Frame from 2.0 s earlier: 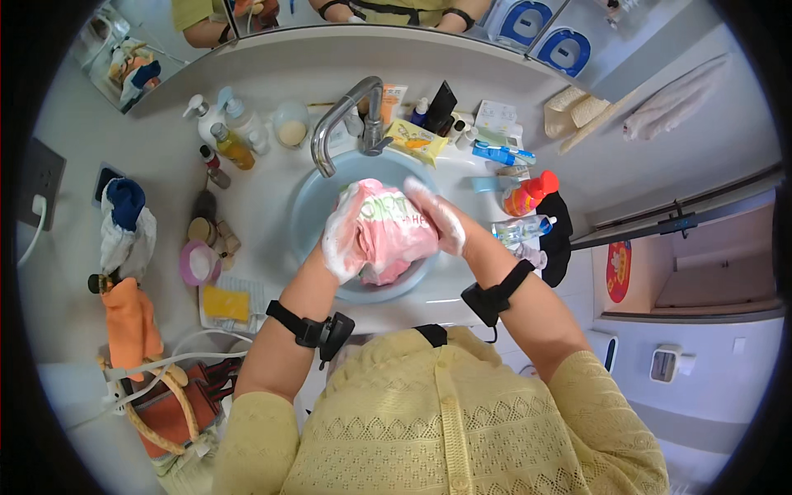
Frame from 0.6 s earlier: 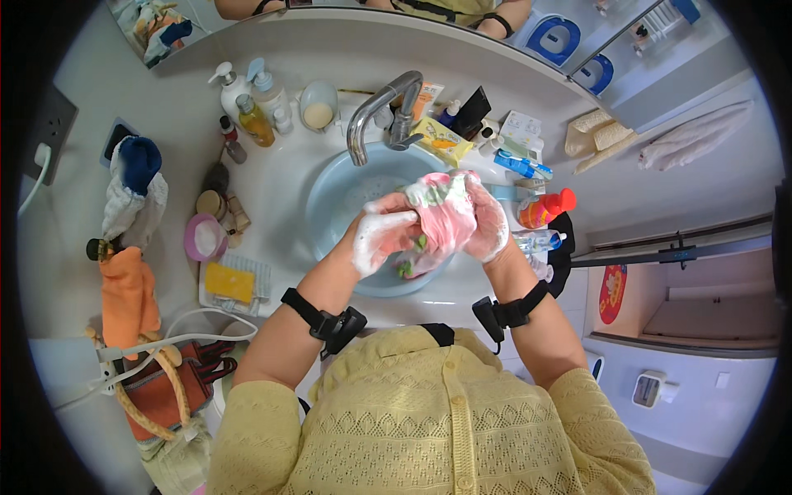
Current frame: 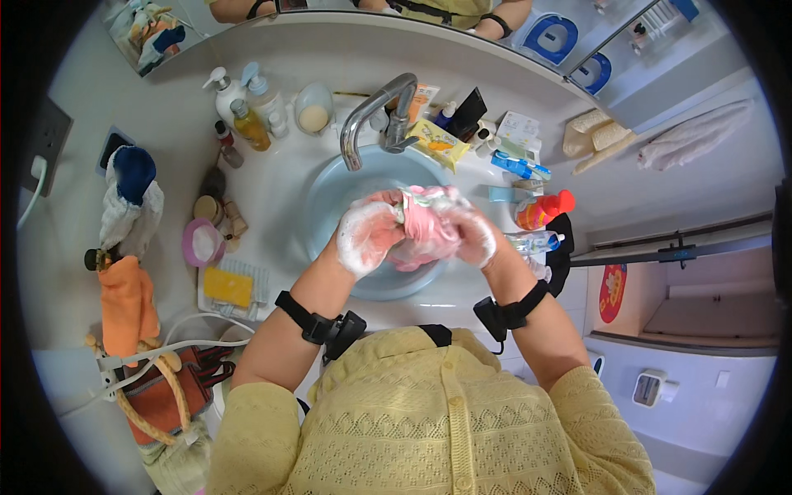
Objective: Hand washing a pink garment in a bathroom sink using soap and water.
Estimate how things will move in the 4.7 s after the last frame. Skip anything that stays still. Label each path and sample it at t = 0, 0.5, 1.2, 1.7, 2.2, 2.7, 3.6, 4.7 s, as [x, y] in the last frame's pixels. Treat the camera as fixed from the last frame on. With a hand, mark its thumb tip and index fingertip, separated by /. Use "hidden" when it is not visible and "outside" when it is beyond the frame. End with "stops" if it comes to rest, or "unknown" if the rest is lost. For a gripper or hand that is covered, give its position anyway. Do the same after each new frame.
pink garment with green print: [424, 226] [423, 219] [402, 225] [417, 228] [407, 211] [407, 238] [414, 233] [390, 198]
left hand: [395, 209]/[410, 198] [409, 192]/[424, 196] [400, 192]/[418, 191] [401, 190]/[426, 191] [391, 190]/[416, 189] [392, 193]/[419, 197] [401, 182]/[415, 184] [364, 175]/[373, 176]
right hand: [448, 197]/[432, 191] [420, 181]/[425, 175] [405, 199]/[406, 191] [409, 189]/[410, 182] [397, 205]/[401, 196] [405, 183]/[407, 183] [407, 192]/[415, 180] [417, 214]/[419, 193]

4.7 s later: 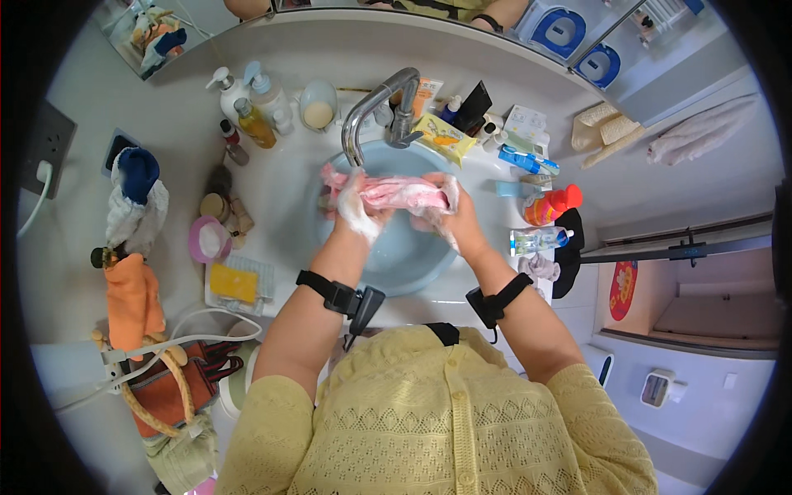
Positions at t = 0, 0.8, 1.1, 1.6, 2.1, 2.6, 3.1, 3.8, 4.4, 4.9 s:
pink garment with green print: [394, 194] [390, 210] [384, 219] [377, 214] [358, 215] [391, 213] [378, 211] [384, 208] [379, 212] [398, 220]
left hand: [368, 172]/[377, 172] [398, 189]/[413, 187] [391, 189]/[397, 195] [373, 182]/[395, 187] [351, 198]/[363, 202] [405, 209]/[406, 205] [376, 184]/[387, 188] [384, 185]/[400, 188] [376, 185]/[388, 189] [387, 186]/[401, 188]
right hand: [421, 210]/[423, 189] [399, 204]/[402, 190] [393, 210]/[396, 197] [386, 200]/[395, 191] [359, 215]/[362, 210] [383, 201]/[384, 198] [374, 209]/[377, 210] [377, 207]/[379, 202] [373, 215]/[377, 211] [391, 201]/[394, 200]

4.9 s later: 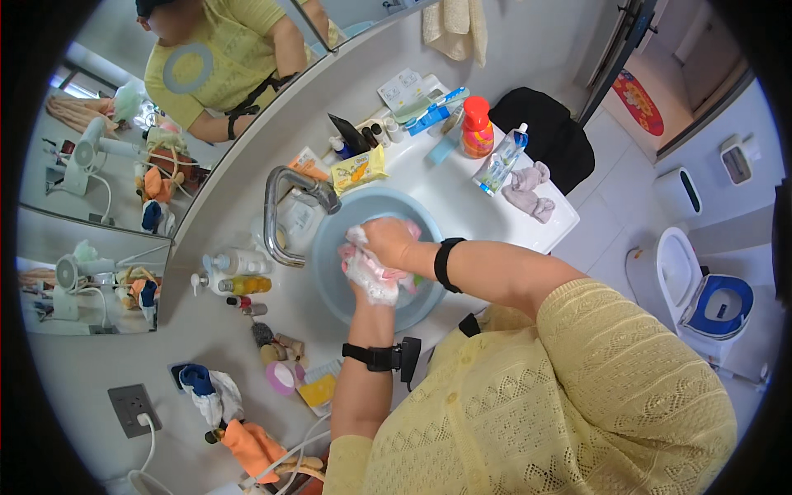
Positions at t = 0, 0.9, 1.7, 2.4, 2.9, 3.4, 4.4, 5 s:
pink garment with green print: [377, 264] [360, 266] [367, 263] [363, 266] [370, 272] [352, 263] [357, 269] [363, 267]
left hand: [350, 248]/[361, 239] [349, 249]/[362, 241] [349, 248]/[354, 240] [325, 257]/[331, 253] [350, 254]/[355, 241] [334, 251]/[343, 243] [364, 235]/[369, 226] [362, 238]/[366, 231]
right hand: [354, 261]/[358, 256] [348, 277]/[346, 265] [351, 260]/[352, 252] [363, 249]/[362, 241] [366, 257]/[348, 243] [379, 260]/[366, 247] [352, 225]/[366, 227] [350, 230]/[360, 222]

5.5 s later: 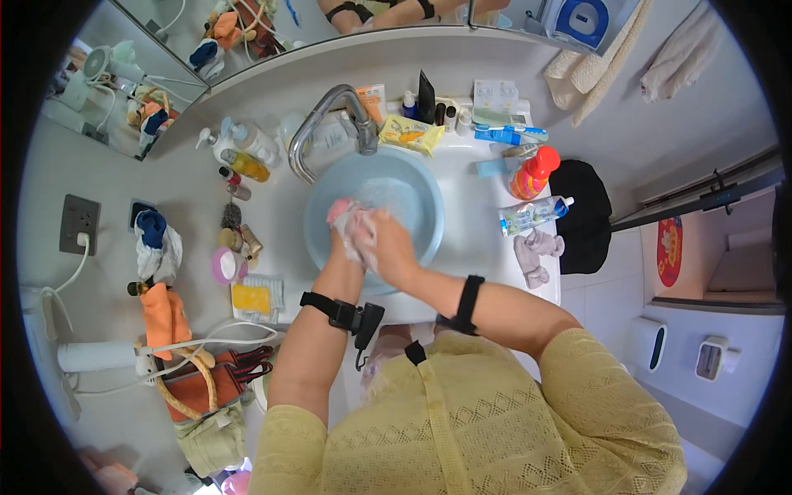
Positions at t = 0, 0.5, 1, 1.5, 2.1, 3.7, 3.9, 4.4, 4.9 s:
left hand: [356, 203]/[364, 201] [366, 200]/[371, 198] [369, 202]/[363, 199] [369, 199]/[376, 201] [350, 196]/[345, 193] [380, 199]/[392, 192] [401, 191]/[414, 183] [373, 192]/[378, 188] [398, 218]/[397, 215]
right hand: [356, 222]/[363, 219] [367, 194]/[374, 194] [369, 212]/[376, 213] [373, 187]/[382, 196] [398, 209]/[392, 222] [374, 201]/[386, 206] [389, 186]/[397, 193] [371, 198]/[381, 205] [360, 223]/[371, 216]

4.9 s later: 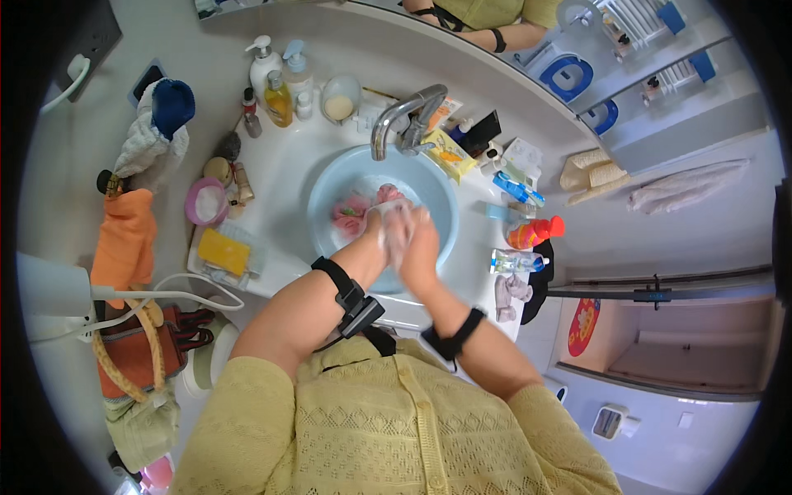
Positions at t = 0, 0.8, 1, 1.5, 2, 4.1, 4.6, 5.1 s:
pink garment with green print: [365, 212] [383, 214] [378, 210] [391, 213] [386, 204] [401, 218] [401, 216] [408, 220]
left hand: [399, 223]/[398, 220] [417, 200]/[427, 196] [409, 192]/[421, 188] [438, 202]/[440, 201] [416, 221]/[415, 210] [419, 186]/[432, 202] [414, 186]/[419, 201] [407, 170]/[427, 184]
right hand: [394, 217]/[403, 215] [428, 186]/[430, 182] [399, 214]/[402, 219] [424, 185]/[427, 192] [409, 201]/[416, 206] [423, 191]/[425, 205] [410, 205]/[416, 199] [422, 232]/[422, 196]

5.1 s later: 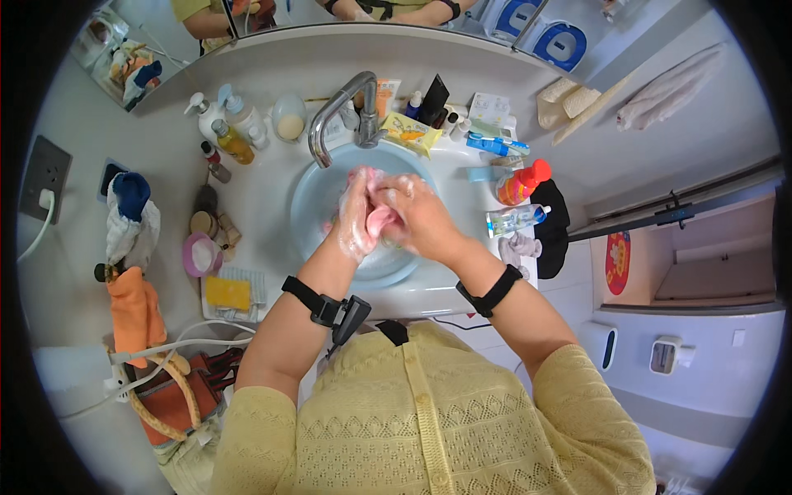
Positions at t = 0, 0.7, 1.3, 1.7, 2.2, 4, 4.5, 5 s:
pink garment with green print: [375, 214] [388, 212] [396, 195] [393, 209] [388, 203] [382, 219] [367, 207] [374, 221]
left hand: [361, 167]/[386, 172] [350, 192]/[365, 178] [350, 197]/[382, 194] [380, 184]/[395, 185] [377, 179]/[391, 181] [375, 190]/[385, 190] [366, 177]/[382, 180] [382, 179]/[395, 184]
right hand: [391, 221]/[374, 188] [455, 168]/[452, 170] [420, 164]/[403, 161] [407, 199]/[413, 181] [376, 204]/[379, 203] [380, 183]/[387, 177] [358, 194]/[361, 193] [365, 190]/[367, 189]

